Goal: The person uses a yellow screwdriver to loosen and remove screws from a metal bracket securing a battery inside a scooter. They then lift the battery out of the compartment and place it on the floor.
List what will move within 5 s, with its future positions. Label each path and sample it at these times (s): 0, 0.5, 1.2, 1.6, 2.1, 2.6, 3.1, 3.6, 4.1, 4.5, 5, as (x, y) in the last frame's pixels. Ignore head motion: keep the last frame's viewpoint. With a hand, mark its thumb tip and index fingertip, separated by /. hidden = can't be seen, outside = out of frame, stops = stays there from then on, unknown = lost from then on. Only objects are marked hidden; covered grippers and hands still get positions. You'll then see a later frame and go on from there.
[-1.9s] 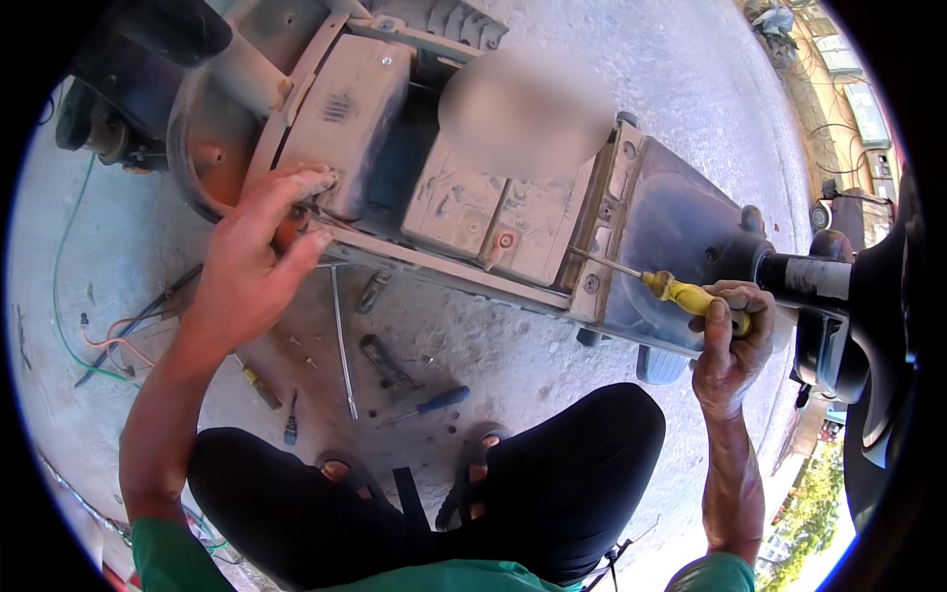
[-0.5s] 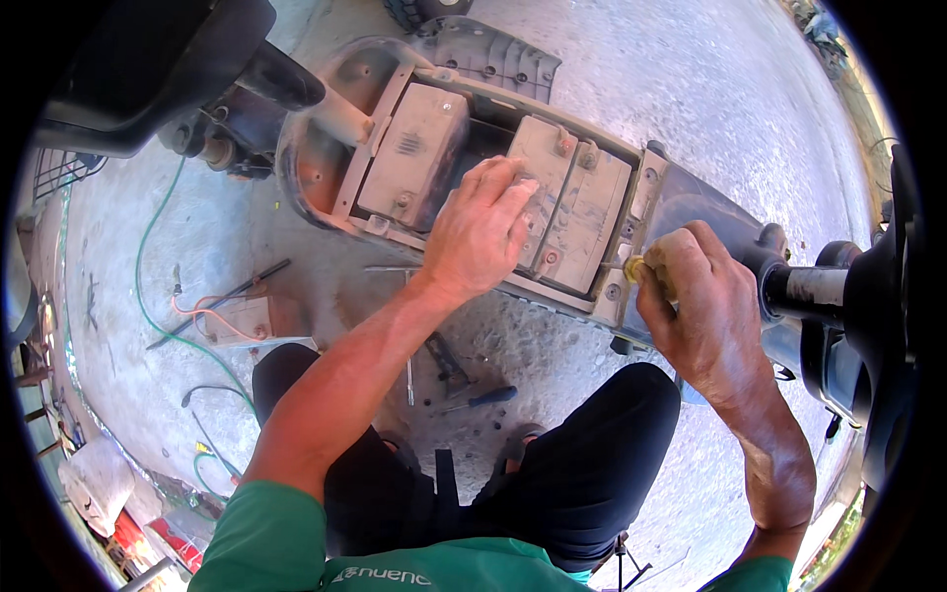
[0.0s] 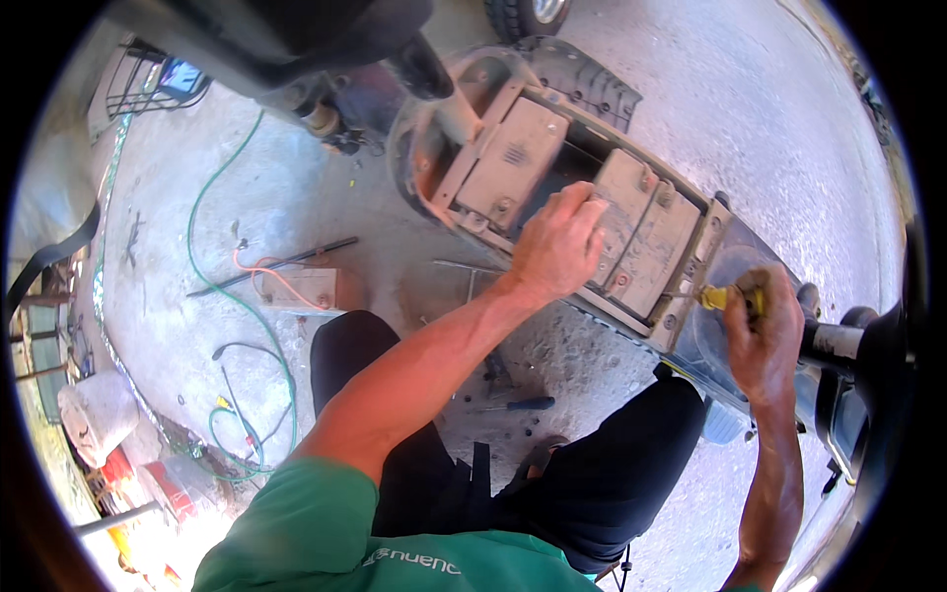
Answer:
yellow-handled screwdriver: (715, 297) (718, 293) (712, 255) (708, 246) (707, 245) (718, 251) (631, 199) (591, 193) (575, 188) (548, 166) (538, 179)
left hand: (599, 233)/(601, 204) (562, 234)/(564, 209) (508, 198)/(495, 186) (500, 203)/(483, 189) (496, 202)/(485, 191) (507, 192)/(486, 187) (508, 191)/(496, 186) (515, 188)/(507, 180) (515, 188)/(505, 182) (509, 196)/(511, 180) (519, 211)/(519, 202)
right hand: (736, 294)/(747, 286) (731, 276)/(745, 264) (691, 252)/(701, 244) (689, 248)/(697, 243) (688, 251)/(697, 239) (697, 248)/(701, 240) (592, 198)/(605, 176) (555, 199)/(569, 182) (552, 205)/(558, 178) (541, 197)/(545, 164) (530, 172)/(570, 130)

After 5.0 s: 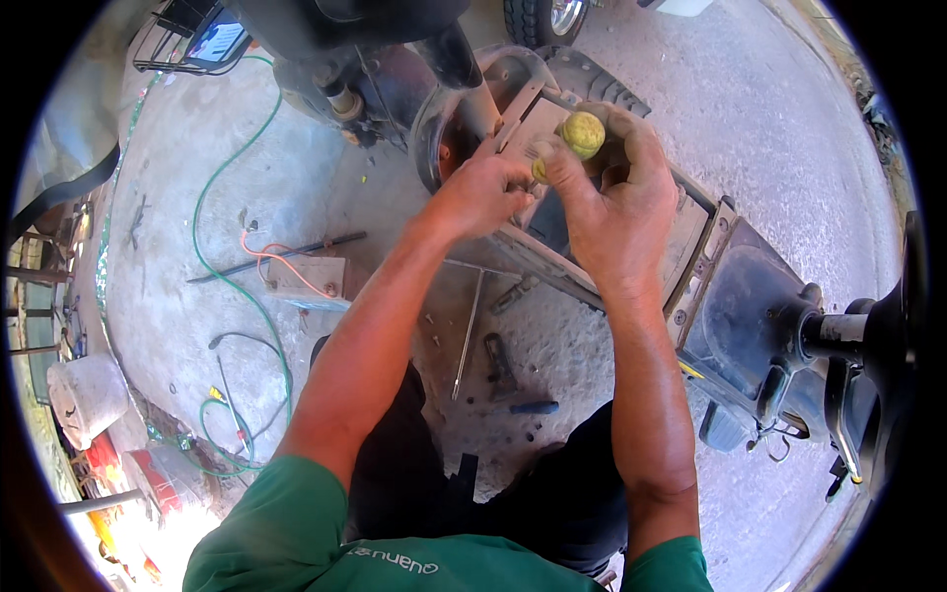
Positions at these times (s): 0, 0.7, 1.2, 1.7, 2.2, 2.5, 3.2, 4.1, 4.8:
yellow-handled screwdriver: (556, 158) (556, 156) (569, 156) (560, 154) (565, 159) (564, 155) (656, 207) (517, 302) (532, 303)
left hand: (529, 201)/(528, 193) (545, 200)/(543, 188) (549, 203)/(545, 184) (547, 204)/(542, 184) (544, 205)/(540, 185) (544, 202)/(543, 181) (535, 185)/(528, 174) (476, 270)/(489, 265) (492, 284)/(497, 279)
right hand: (550, 150)/(587, 114) (591, 132)/(594, 92) (609, 136)/(611, 98) (601, 136)/(604, 98) (608, 131)/(607, 91) (606, 129)/(611, 84) (725, 152)/(706, 116) (505, 300)/(501, 276) (501, 284)/(503, 277)

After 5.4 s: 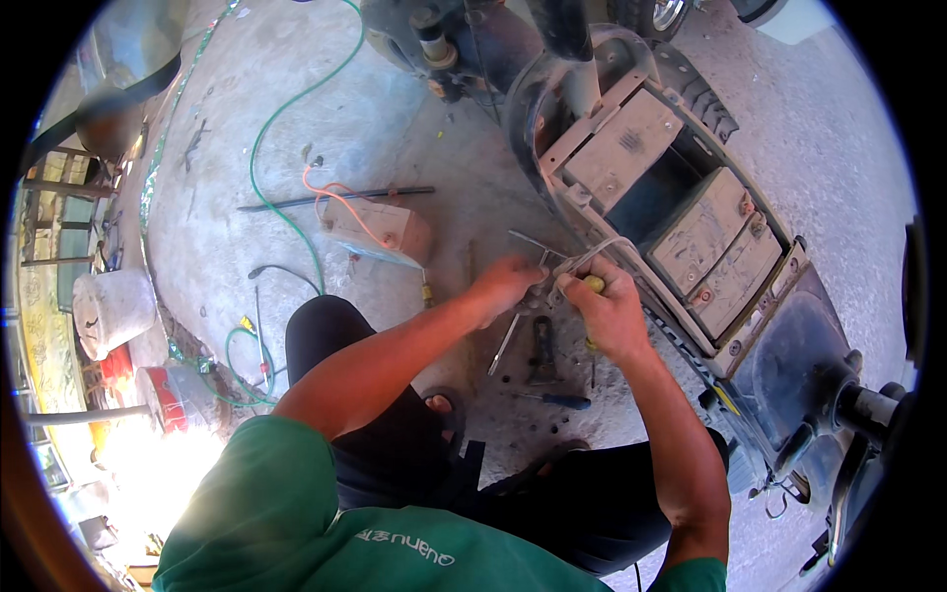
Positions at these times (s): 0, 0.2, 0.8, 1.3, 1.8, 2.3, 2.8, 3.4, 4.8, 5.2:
yellow-handled screwdriver: (592, 300) (591, 303) (602, 340) (631, 348) (617, 350) (643, 342) (732, 316) (732, 314) (734, 330) (735, 341)
dusty lead-acid battery: (623, 148) (623, 148) (643, 145) (636, 140) (641, 149) (640, 149) (646, 155) (676, 170) (340, 371) (356, 385)
grey battery cable: (610, 240) (616, 248) (610, 262) (620, 261) (620, 263) (584, 246) stops
left hand: (544, 271)/(540, 283) (525, 300)/(510, 301) (656, 161)/(638, 111) (662, 168)/(645, 102) (659, 177)/(658, 117) (654, 178)/(623, 105) (639, 185)/(611, 102) (663, 189)/(627, 112) (344, 383)/(313, 339) (354, 417)/(330, 383)
right hand: (562, 281)/(561, 281) (562, 300)/(558, 297) (585, 349)/(596, 339) (616, 355)/(624, 348) (602, 357)/(611, 346) (631, 347)/(631, 334) (737, 273)/(736, 267) (743, 270)/(740, 263) (762, 265)/(753, 255) (772, 268)/(768, 252)

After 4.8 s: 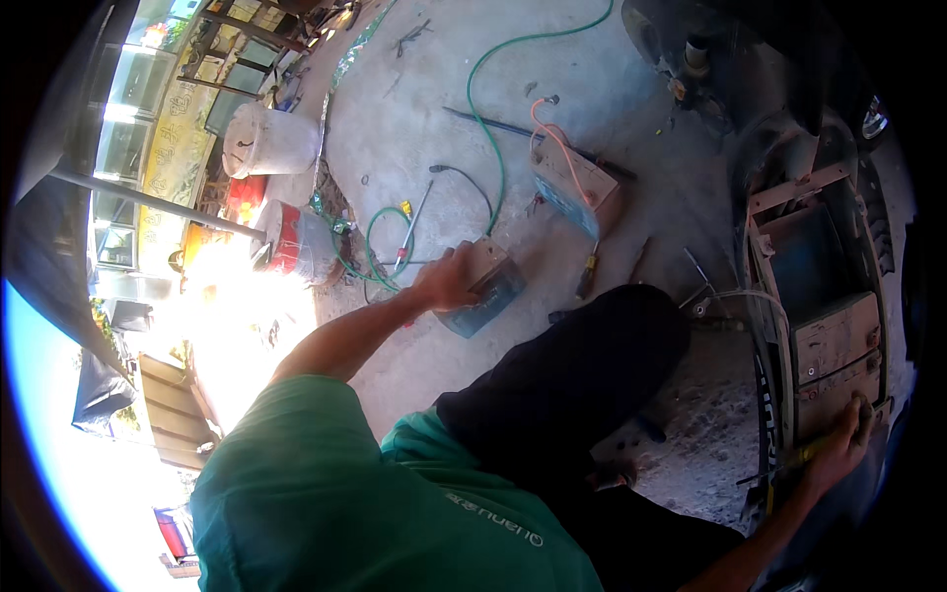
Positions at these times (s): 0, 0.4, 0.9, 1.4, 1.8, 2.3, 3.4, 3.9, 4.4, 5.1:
yellow-handled screwdriver: (806, 451) (800, 463) (798, 461) (796, 459) (794, 457) (799, 449) (891, 416) hidden hidden hidden
dusty lead-acid battery: (479, 287) (484, 307) (485, 320) (478, 293) (460, 288) (477, 266) stops
left hand: (475, 299)/(468, 248) (463, 334)/(461, 294) (469, 341)/(471, 303) (464, 323)/(452, 278) (457, 289)/(427, 264) (841, 347)/(851, 275) (832, 330)/(817, 304) (833, 334)/(819, 307) (827, 338)/(822, 305) (826, 360)/(838, 293)
right hand: (857, 406)/(855, 393) (861, 415)/(865, 400) (861, 431)/(868, 411) (849, 409)/(850, 400) (841, 409)/(839, 404) (842, 400)/(841, 397) unknown

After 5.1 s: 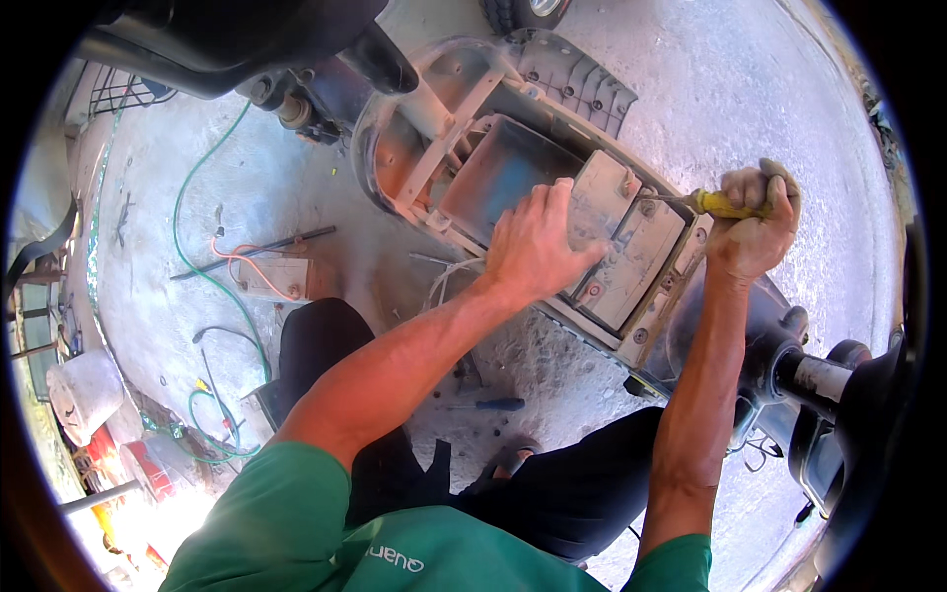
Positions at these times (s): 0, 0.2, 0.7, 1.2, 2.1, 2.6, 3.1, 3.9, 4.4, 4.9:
yellow-handled screwdriver: (707, 203) (696, 197) (722, 244) (681, 331) (670, 291) (670, 293) (676, 299) (726, 275) (683, 157) (668, 148)
dusty lead-acid battery: (595, 212) (590, 212) (578, 208) (560, 202) (555, 193) (540, 187) (552, 196) (558, 196) stops
left hand: (594, 243)/(561, 182) (597, 252)/(561, 169) (585, 232)/(546, 167) (568, 212)/(519, 154) (564, 208)/(517, 143) (548, 204)/(503, 150) (577, 192)/(559, 135) (576, 201)/(578, 168) stops
right hand: (773, 184)/(758, 162) (756, 172)/(739, 153) (795, 250)/(786, 231) (729, 304)/(731, 285) (639, 280)/(649, 266) (639, 278)/(649, 265) (643, 279)/(650, 267) (711, 242)/(709, 230) (655, 138)/(674, 142) (641, 139)/(654, 136)

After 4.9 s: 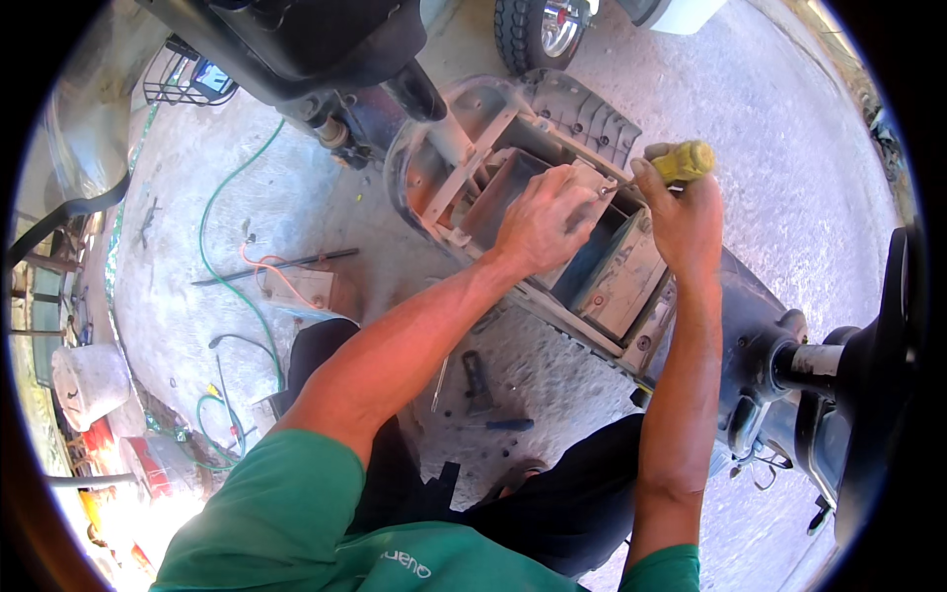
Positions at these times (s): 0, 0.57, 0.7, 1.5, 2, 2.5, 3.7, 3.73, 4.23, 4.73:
yellow-handled screwdriver: (663, 169) (679, 147) (668, 141) (653, 149) stops
right hand: (639, 161)/(651, 159) (663, 130)/(675, 139) (650, 132)/(660, 135) (621, 137)/(642, 148) (638, 133)/(655, 117) (652, 99)/(677, 117) (663, 118)/(670, 100) (661, 119)/(668, 100) (653, 110)/(655, 97) (654, 111)/(660, 90)

